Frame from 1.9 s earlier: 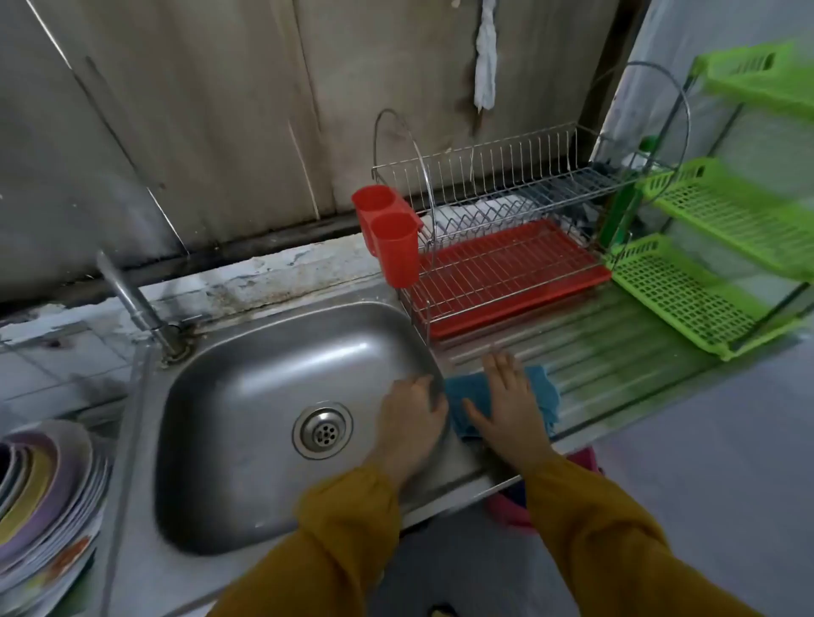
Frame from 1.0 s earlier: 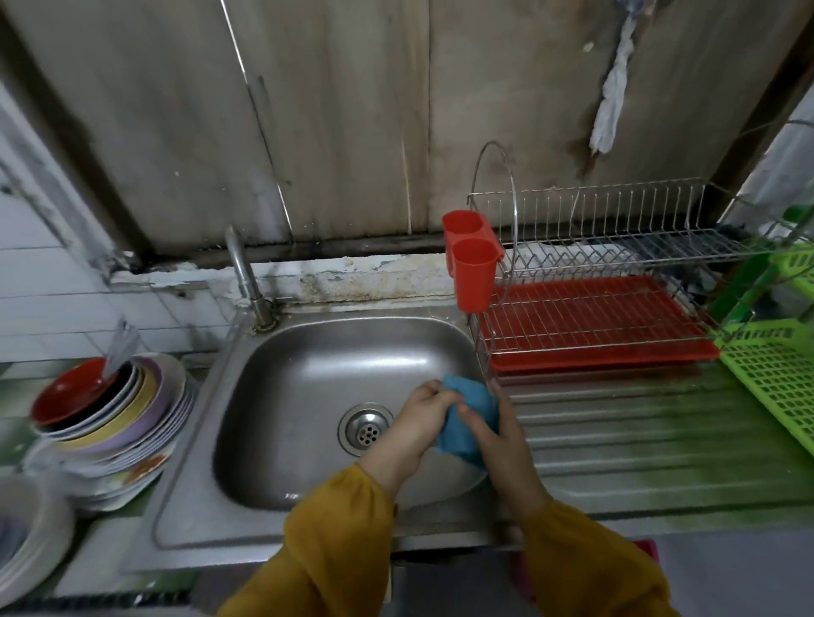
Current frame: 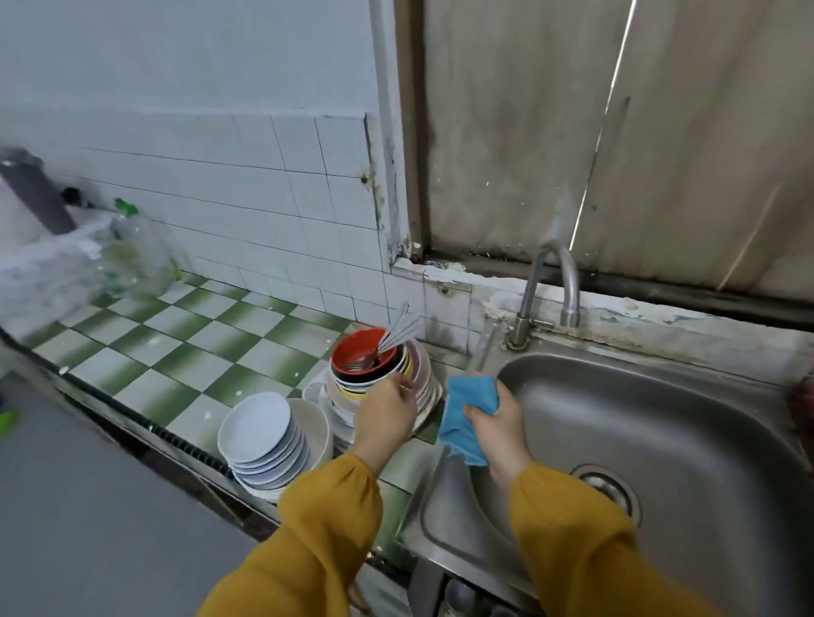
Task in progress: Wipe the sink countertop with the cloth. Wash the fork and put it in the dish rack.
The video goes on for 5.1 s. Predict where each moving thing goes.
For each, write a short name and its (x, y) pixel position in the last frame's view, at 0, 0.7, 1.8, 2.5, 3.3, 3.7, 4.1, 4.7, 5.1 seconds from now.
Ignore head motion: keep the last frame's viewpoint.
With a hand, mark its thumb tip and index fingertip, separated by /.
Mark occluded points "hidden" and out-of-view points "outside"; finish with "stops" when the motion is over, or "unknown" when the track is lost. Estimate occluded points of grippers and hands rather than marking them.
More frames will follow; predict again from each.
blue cloth: (467, 416) (431, 415) (476, 409) (588, 450) (581, 468) (621, 420) (630, 392) (598, 384) (616, 381)
metal fork: hidden hidden (407, 316) (550, 388) (519, 395) (569, 425) (582, 426) (559, 393) (564, 388)
left hand: (409, 388)/(412, 384) (365, 362)/(369, 360) (408, 348)/(409, 346) (546, 416)/(556, 409) (517, 391)/(533, 393) (574, 416)/(575, 422) (568, 442)/(574, 462) (541, 397)/(541, 435) (538, 392)/(532, 426)
right hand: (467, 409)/(469, 375) (436, 430)/(422, 403) (481, 392)/(488, 375) (564, 454)/(570, 423) (551, 472)/(565, 453) (616, 402)/(598, 381) (611, 367)/(614, 354) (575, 360)/(577, 358) (599, 343)/(597, 349)

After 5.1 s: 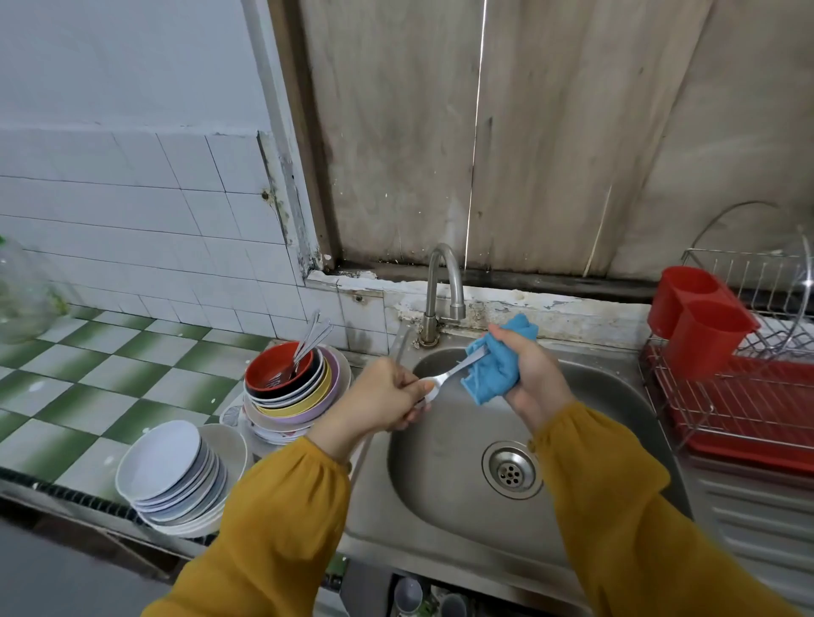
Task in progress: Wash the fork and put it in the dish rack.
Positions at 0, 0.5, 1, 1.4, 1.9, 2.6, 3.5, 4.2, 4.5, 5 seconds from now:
blue cloth: (497, 360) (495, 410) (476, 437) (476, 362) (475, 342) (485, 349) (528, 345) (739, 260) (739, 264) (726, 276)
metal fork: (452, 371) (423, 353) (409, 355) (440, 356) (434, 366) (438, 373) (482, 428) (640, 233) (688, 220) (680, 258)
left hand: (432, 378)/(427, 409) (395, 323)/(387, 342) (418, 355)/(434, 366) (433, 360)/(441, 387) (431, 364)/(426, 390) (430, 372)/(421, 399) (497, 378)/(495, 373) (626, 210)/(629, 205) (671, 195)/(676, 196) (678, 251)/(676, 255)
right hand: (480, 329)/(481, 335) (468, 384)/(474, 386) (445, 417)/(455, 417) (475, 339)/(484, 307) (450, 326)/(466, 321) (458, 337)/(471, 320) (500, 345)/(506, 302) (719, 274)/(754, 230) (711, 278)/(746, 240) (694, 295)/(741, 255)

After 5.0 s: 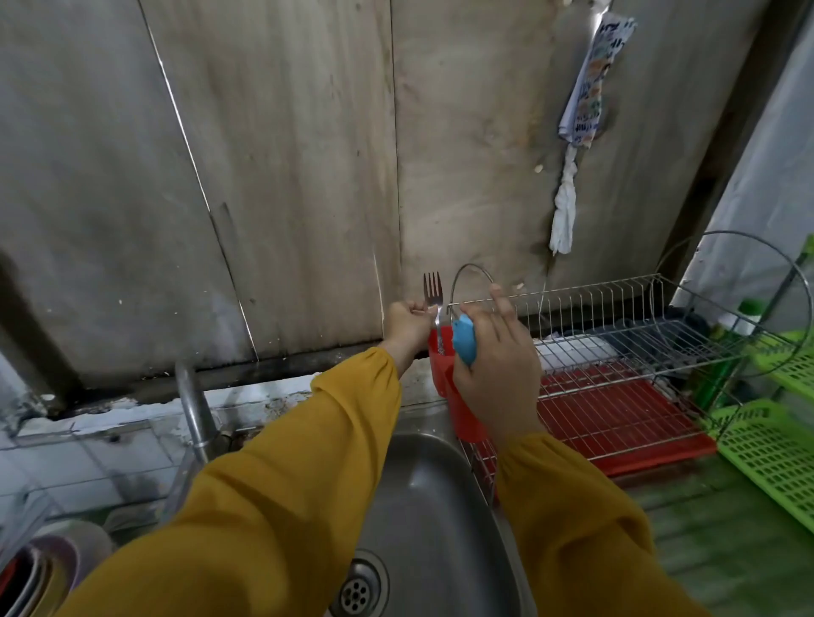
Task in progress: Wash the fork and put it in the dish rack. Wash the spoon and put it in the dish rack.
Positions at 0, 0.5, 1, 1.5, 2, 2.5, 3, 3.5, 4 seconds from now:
blue cloth: (464, 338) (458, 354) (281, 475) (90, 592) (93, 582) (124, 586) (145, 583) (139, 609) (189, 606)
metal fork: hidden hidden hidden hidden hidden (23, 540) outside (141, 519) (139, 535)
left hand: (436, 311)/(433, 317) (404, 331)/(405, 329) (191, 513)/(194, 504) outside outside outside outside (114, 610)/(132, 595) (166, 538)/(171, 545)
right hand: (447, 360)/(468, 318) (446, 348)/(455, 329) (250, 489)/(257, 459) (59, 615)/(51, 597) (64, 606)/(59, 587) (97, 598)/(95, 577) (123, 552)/(145, 540) (104, 612)/(114, 581) (157, 593)/(156, 588)

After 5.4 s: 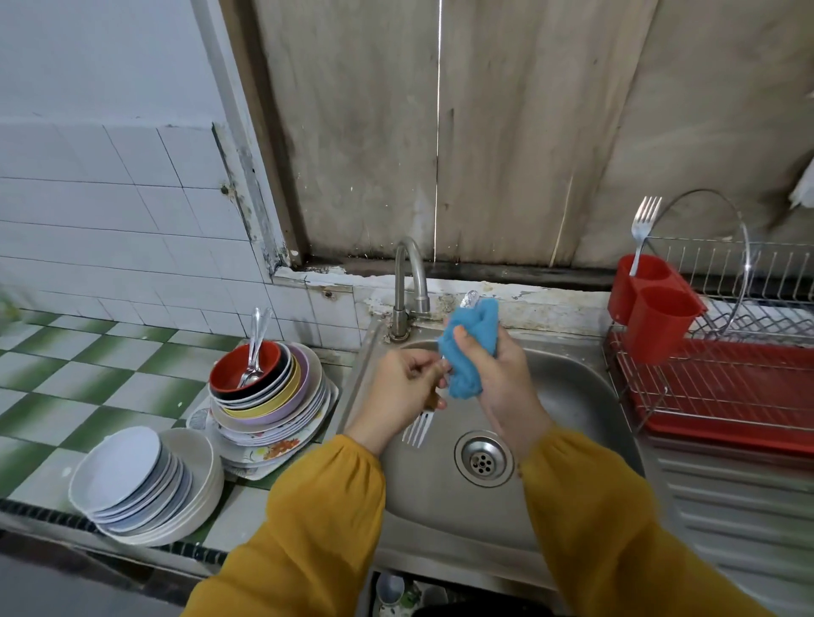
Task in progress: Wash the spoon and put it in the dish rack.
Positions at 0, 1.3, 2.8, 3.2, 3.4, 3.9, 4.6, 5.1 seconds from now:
blue cloth: (468, 345) (469, 351) (455, 329) (493, 301) (472, 325) (486, 303) (689, 199) (698, 222)
metal fork: (441, 373) (431, 369) (433, 334) (435, 356) (427, 361) (442, 356) (534, 241) (630, 210)
left hand: (440, 361)/(451, 373) (401, 378)/(418, 373) (426, 359)/(444, 350) (417, 368)/(433, 384) (412, 368)/(427, 384) (433, 362)/(444, 360) (528, 218)/(526, 206) (622, 185)/(622, 175)
right hand: (450, 326)/(450, 325) (451, 327)/(478, 301) (428, 317)/(470, 266) (469, 277)/(492, 255) (437, 316)/(470, 276) (470, 277)/(478, 267) (673, 205)/(678, 174) (676, 237)/(701, 193)

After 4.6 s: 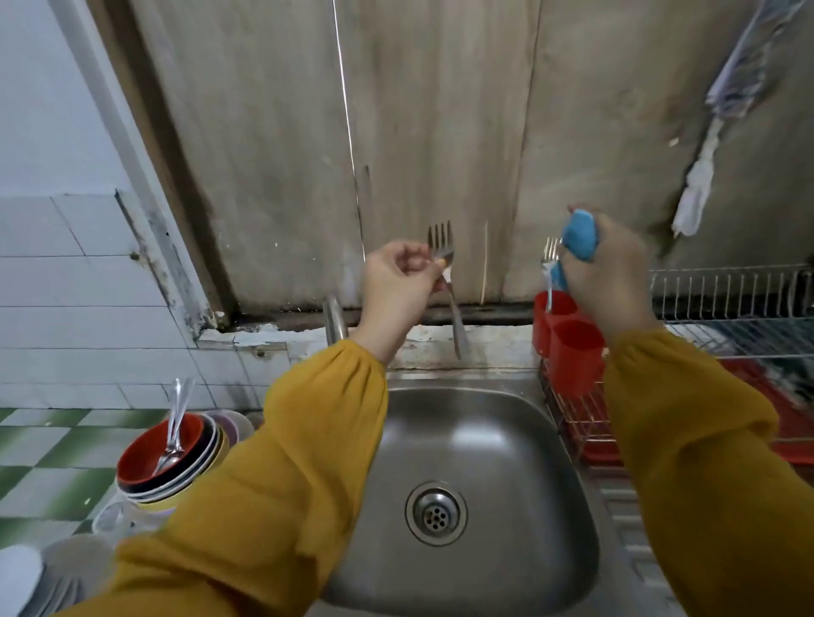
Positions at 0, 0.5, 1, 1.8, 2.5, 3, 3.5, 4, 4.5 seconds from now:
blue cloth: (576, 242) (591, 260) (582, 267) (467, 341) (266, 479) (273, 492) (279, 493) (296, 463) (316, 445)
metal fork: (449, 288) (540, 248) (540, 279) stops
metal fork: hidden hidden hidden hidden hidden hidden (179, 413) (183, 393) (282, 397)
left hand: (436, 268)/(430, 258) (524, 229)/(521, 220) (538, 278)/(536, 275) (363, 369)/(367, 361) (161, 449)/(166, 442) (180, 449)/(172, 439) (161, 440)/(155, 446) (188, 410)/(187, 410) (295, 430)/(300, 425)
right hand: (563, 248)/(564, 220) (576, 274)/(589, 233) (571, 283)/(591, 241) (448, 335)/(451, 318) (250, 488)/(244, 460) (256, 501)/(251, 476) (260, 501)/(257, 476) (282, 448)/(298, 392) (302, 415)/(301, 416)

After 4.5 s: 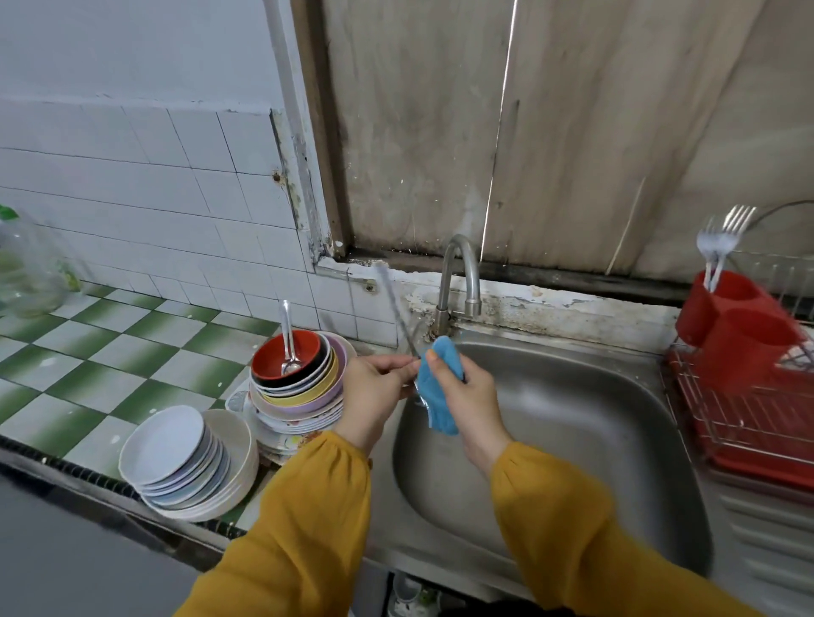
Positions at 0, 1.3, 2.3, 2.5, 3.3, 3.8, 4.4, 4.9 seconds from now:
blue cloth: (439, 384) (525, 360) (527, 358) (568, 331) (515, 377) (571, 291) (550, 284) (525, 288)
metal fork: (407, 333) (471, 311) (511, 354) (493, 355) (441, 302) (478, 286) (484, 330) (479, 345)
left hand: (416, 366)/(420, 362) (450, 337)/(460, 339) (479, 367)/(478, 373) (450, 366)/(451, 374) (445, 308)/(454, 305) (465, 299)/(487, 306) (477, 331)/(482, 353) (472, 344)/(479, 365)
right hand: (429, 353)/(427, 354) (523, 335)/(547, 304) (500, 333)/(509, 329) (544, 301)/(555, 301) (490, 344)/(493, 351) (572, 261)/(604, 217) (511, 263)/(565, 228) (490, 282)/(515, 226)

